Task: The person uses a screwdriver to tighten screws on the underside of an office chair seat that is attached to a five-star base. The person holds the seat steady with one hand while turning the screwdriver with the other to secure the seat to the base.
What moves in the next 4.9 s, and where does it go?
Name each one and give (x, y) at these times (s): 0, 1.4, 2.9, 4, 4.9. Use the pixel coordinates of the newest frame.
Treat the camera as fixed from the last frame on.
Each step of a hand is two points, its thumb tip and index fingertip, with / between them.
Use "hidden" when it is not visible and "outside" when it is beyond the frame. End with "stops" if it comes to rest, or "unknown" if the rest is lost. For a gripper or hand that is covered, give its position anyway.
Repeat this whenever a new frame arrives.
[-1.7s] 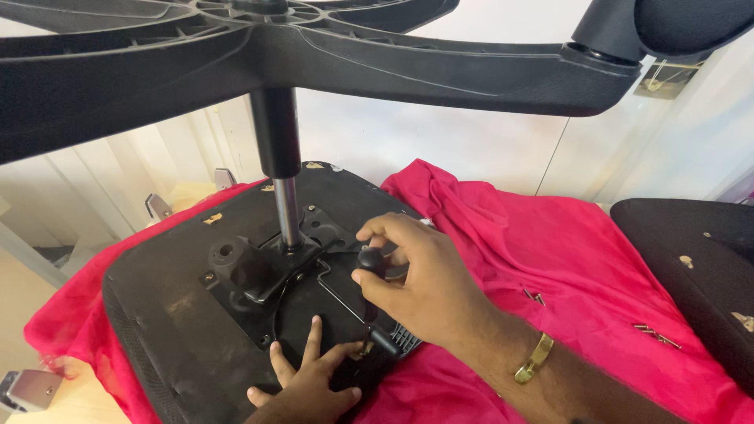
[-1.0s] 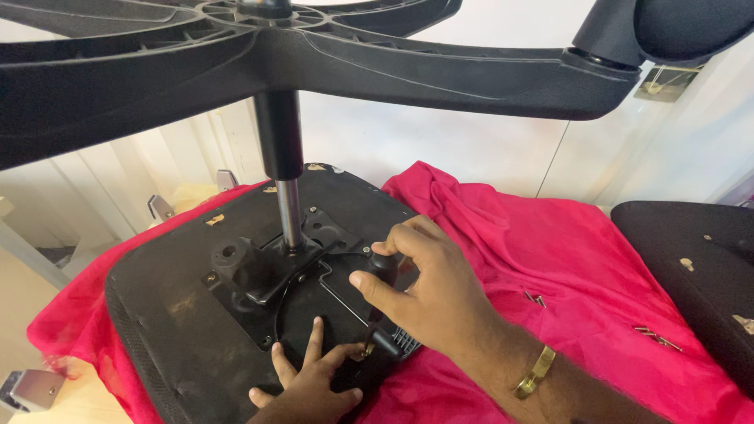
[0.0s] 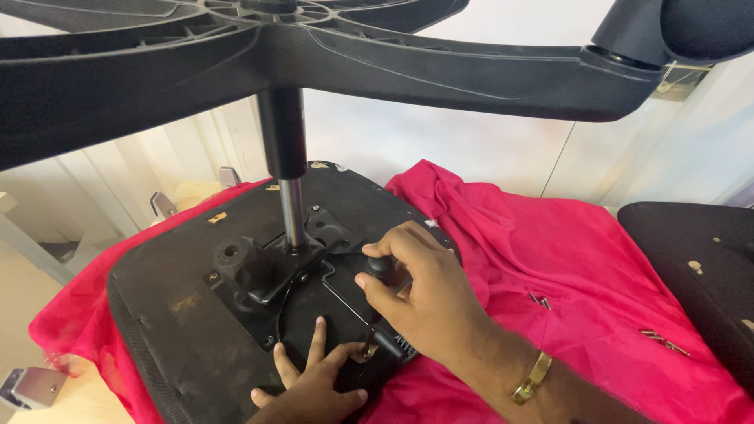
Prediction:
black-handled screwdriver: (381, 269) (371, 273) (381, 278) (384, 281) (361, 289)
left hand: (366, 406)/(364, 354) (364, 405)/(365, 357) (397, 317)/(392, 310) (397, 316)/(383, 298) (386, 309)/(370, 292)
right hand: (363, 281)/(375, 261) (364, 287)/(369, 263) (367, 287)/(381, 272) (377, 284)/(388, 274) (352, 299)/(358, 281)

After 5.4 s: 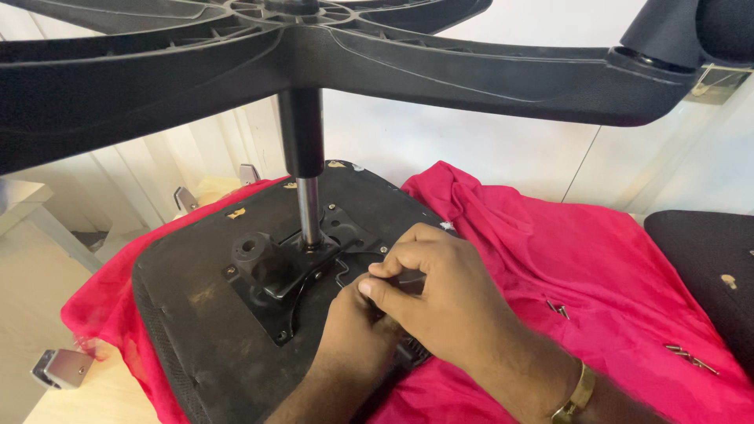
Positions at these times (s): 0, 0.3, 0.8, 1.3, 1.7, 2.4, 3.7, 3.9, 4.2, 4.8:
black-handled screwdriver: (379, 280) (385, 275) (389, 289) (386, 282) (391, 276) (387, 280) (392, 290) (390, 281) (391, 283) (381, 286)
left hand: (404, 312)/(411, 291) (408, 316)/(404, 284) (410, 320)/(393, 295) (410, 311)/(379, 294) (404, 307)/(385, 283) (397, 320)/(378, 304) (374, 396)/(366, 334) (375, 401)/(368, 342) (378, 400)/(369, 335) (376, 400)/(371, 335)
right hand: (365, 289)/(381, 276) (374, 287)/(379, 263) (379, 304)/(386, 279) (380, 294)/(383, 281) (388, 281)/(383, 261) (379, 293)/(384, 278) (376, 299)/(382, 288) (382, 296)/(382, 276) (377, 291)/(384, 277) (366, 293)/(376, 284)

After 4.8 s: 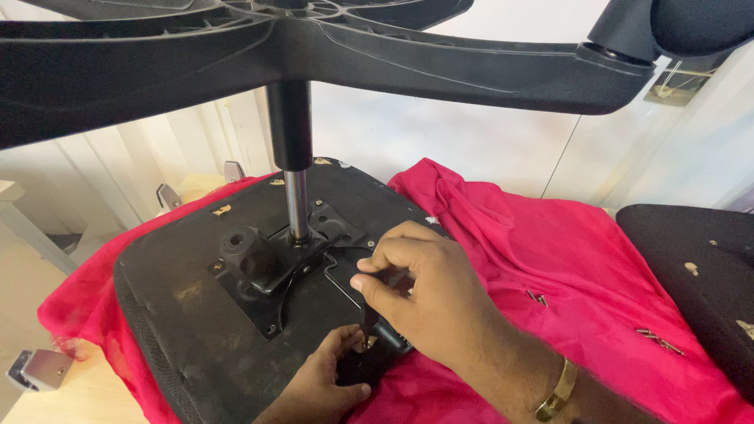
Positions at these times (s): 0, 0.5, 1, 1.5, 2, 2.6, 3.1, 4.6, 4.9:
black-handled screwdriver: (373, 276) (372, 277) (375, 276) (379, 269) (379, 267) (373, 272) (374, 271) (380, 260) (375, 261)
right hand: (358, 283)/(369, 274) (356, 284)/(364, 274) (365, 286)/(370, 272) (371, 276)/(371, 265) (369, 278)/(373, 263) (363, 283)/(369, 268) (359, 284)/(376, 268) (381, 271)/(377, 255) (378, 269)/(375, 258)

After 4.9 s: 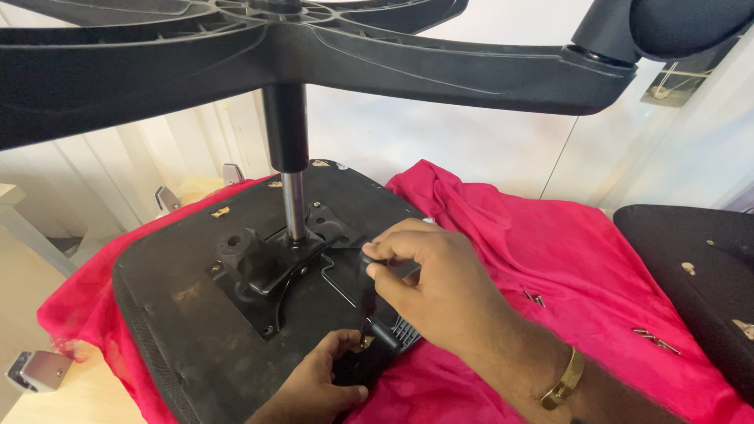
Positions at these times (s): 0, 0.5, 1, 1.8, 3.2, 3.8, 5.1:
black-handled screwdriver: (370, 261) (389, 260) (369, 272) (371, 280) (384, 262) (371, 268) (353, 259)
right hand: (372, 270)/(369, 259) (381, 268)/(388, 258) (358, 284)/(370, 271) (363, 293)/(371, 277) (383, 271)/(384, 260) (357, 278)/(354, 260) (349, 267)/(348, 250)

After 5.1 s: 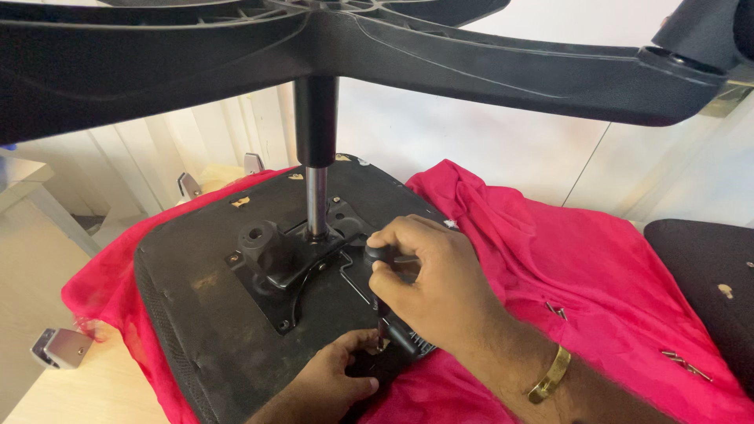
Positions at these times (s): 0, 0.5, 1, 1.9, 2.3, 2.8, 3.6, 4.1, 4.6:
right hand: (374, 265)/(374, 248) (374, 264)/(381, 243) (372, 271)/(379, 257) (377, 266)/(385, 249) (363, 278)/(373, 259) (366, 280)/(385, 269) (360, 285)/(371, 253) (360, 276)/(376, 256) (364, 273)/(381, 260)

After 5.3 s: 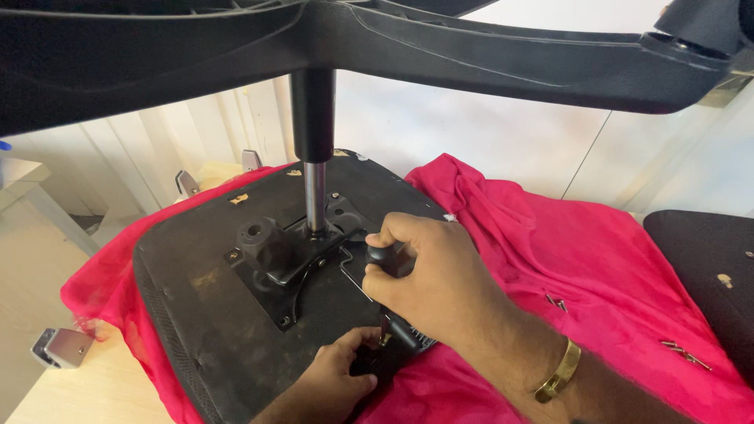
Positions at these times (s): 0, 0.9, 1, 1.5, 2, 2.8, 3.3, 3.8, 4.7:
black-handled screwdriver: (382, 257) (391, 255) (392, 254) (398, 248) (397, 248) (364, 276) (378, 263) (370, 271) (383, 266)
right hand: (369, 271)/(379, 258) (375, 268)/(387, 251) (372, 267)/(387, 247) (380, 259)/(390, 240) (382, 261)/(382, 236) (351, 290)/(352, 270) (365, 276)/(372, 254) (361, 284)/(368, 267) (368, 276)/(384, 267)

